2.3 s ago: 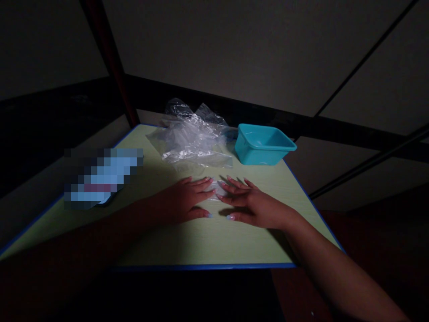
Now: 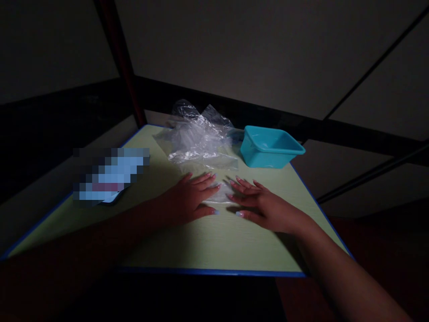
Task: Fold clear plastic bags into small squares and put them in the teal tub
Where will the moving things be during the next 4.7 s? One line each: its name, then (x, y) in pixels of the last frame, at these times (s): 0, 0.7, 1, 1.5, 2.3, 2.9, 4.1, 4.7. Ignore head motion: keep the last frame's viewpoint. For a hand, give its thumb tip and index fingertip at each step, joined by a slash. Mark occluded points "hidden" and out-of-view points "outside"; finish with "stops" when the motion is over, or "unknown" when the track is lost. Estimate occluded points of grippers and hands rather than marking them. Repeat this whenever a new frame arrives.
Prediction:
small folded clear plastic bag: (222, 192) (211, 192) (214, 192) (214, 191) (216, 192) (226, 184) (228, 192) (230, 193)
left hand: (215, 210)/(220, 187) (164, 138)/(202, 149) (183, 149)/(209, 158) (182, 148)/(208, 161) (211, 204)/(218, 182) (214, 182)/(211, 190) (217, 218)/(223, 196) (219, 218)/(225, 200)
right hand: (238, 215)/(226, 198) (241, 208)/(233, 205) (240, 209)/(230, 205) (240, 211)/(230, 206) (236, 216)/(222, 204) (254, 184)/(242, 182) (240, 182)/(237, 192) (247, 176)/(243, 191)

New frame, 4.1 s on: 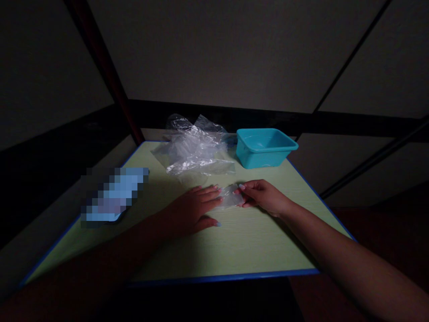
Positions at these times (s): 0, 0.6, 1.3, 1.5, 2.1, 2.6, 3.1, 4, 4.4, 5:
small folded clear plastic bag: (227, 197) (229, 197) (231, 199) (231, 199) (227, 193) (226, 195) (223, 195) (217, 202) (216, 204) (219, 204)
left hand: (219, 224)/(224, 201) (220, 223)/(225, 205) (223, 227)/(227, 209) (224, 227)/(229, 209) (226, 227)/(229, 211) (226, 229)/(229, 211) (224, 222)/(231, 209) (211, 192)/(212, 187) (209, 198)/(213, 192) (213, 195)/(216, 189)
right hand: (237, 186)/(236, 195) (242, 179)/(242, 194) (237, 189)/(245, 200) (237, 187)/(243, 199) (229, 204)/(225, 178) (226, 214)/(224, 184) (229, 211)/(221, 180) (227, 210)/(214, 188) (232, 217)/(208, 202) (234, 255)/(219, 205)

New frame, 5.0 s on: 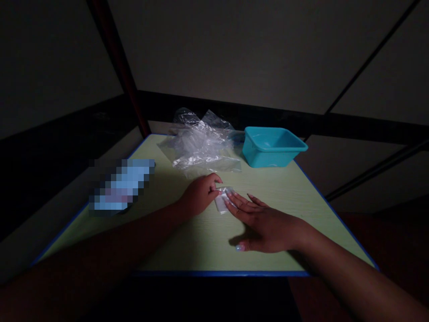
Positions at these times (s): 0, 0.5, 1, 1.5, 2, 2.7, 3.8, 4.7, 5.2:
left hand: (218, 191)/(221, 186) (234, 227)/(242, 196) (231, 215)/(238, 188) (233, 225)/(241, 197) (219, 203)/(223, 182) (216, 235)/(228, 211) (219, 222)/(228, 199) (218, 226)/(224, 210) (214, 237)/(224, 216)
right hand: (237, 251)/(224, 202) (236, 251)/(223, 207) (248, 256)/(226, 211) (249, 256)/(225, 213) (247, 248)/(225, 209) (237, 234)/(220, 202) (239, 235)/(227, 195) (238, 245)/(227, 206) (234, 229)/(224, 194)

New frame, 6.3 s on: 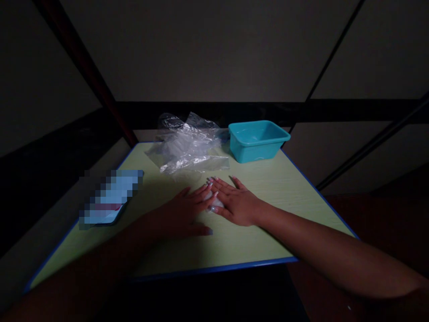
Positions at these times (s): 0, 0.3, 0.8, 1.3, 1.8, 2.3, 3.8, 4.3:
small folded clear plastic bag: (214, 200) (211, 199) (212, 199) (213, 195) (213, 199) (210, 199) (205, 192) (197, 183)
left hand: (211, 235)/(216, 198) (208, 208)/(209, 175) (220, 227)/(226, 194) (197, 198)/(212, 178) (218, 237)/(227, 204) (218, 247)/(229, 207) (203, 184)/(203, 185) (196, 178)/(198, 178)
right hand: (212, 210)/(208, 187) (211, 213)/(205, 187) (208, 225)/(200, 201) (208, 239)/(192, 205) (229, 179)/(229, 181) (217, 195)/(220, 191) (202, 186)/(214, 185) (196, 186)/(201, 187)

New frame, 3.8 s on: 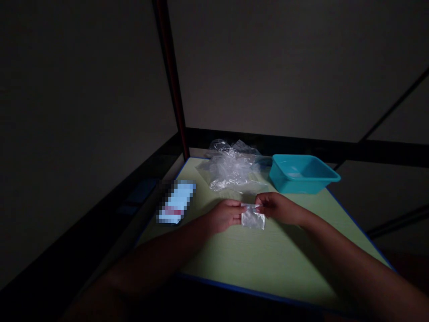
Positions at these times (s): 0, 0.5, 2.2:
small folded clear plastic bag: (253, 216) (246, 206) (283, 171)
right hand: (252, 211)/(261, 212) (247, 209)/(246, 210) (280, 166)/(279, 168)

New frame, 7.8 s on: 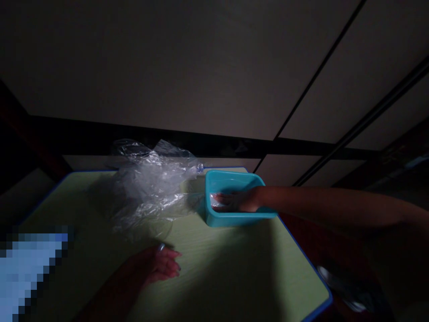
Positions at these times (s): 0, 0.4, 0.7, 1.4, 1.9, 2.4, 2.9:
right hand: (232, 217)/(214, 216) (225, 195)/(218, 198) (231, 177)/(222, 188) (245, 203)/(248, 203) (188, 199)/(191, 191) (165, 160)/(169, 158) (155, 188)/(159, 177)

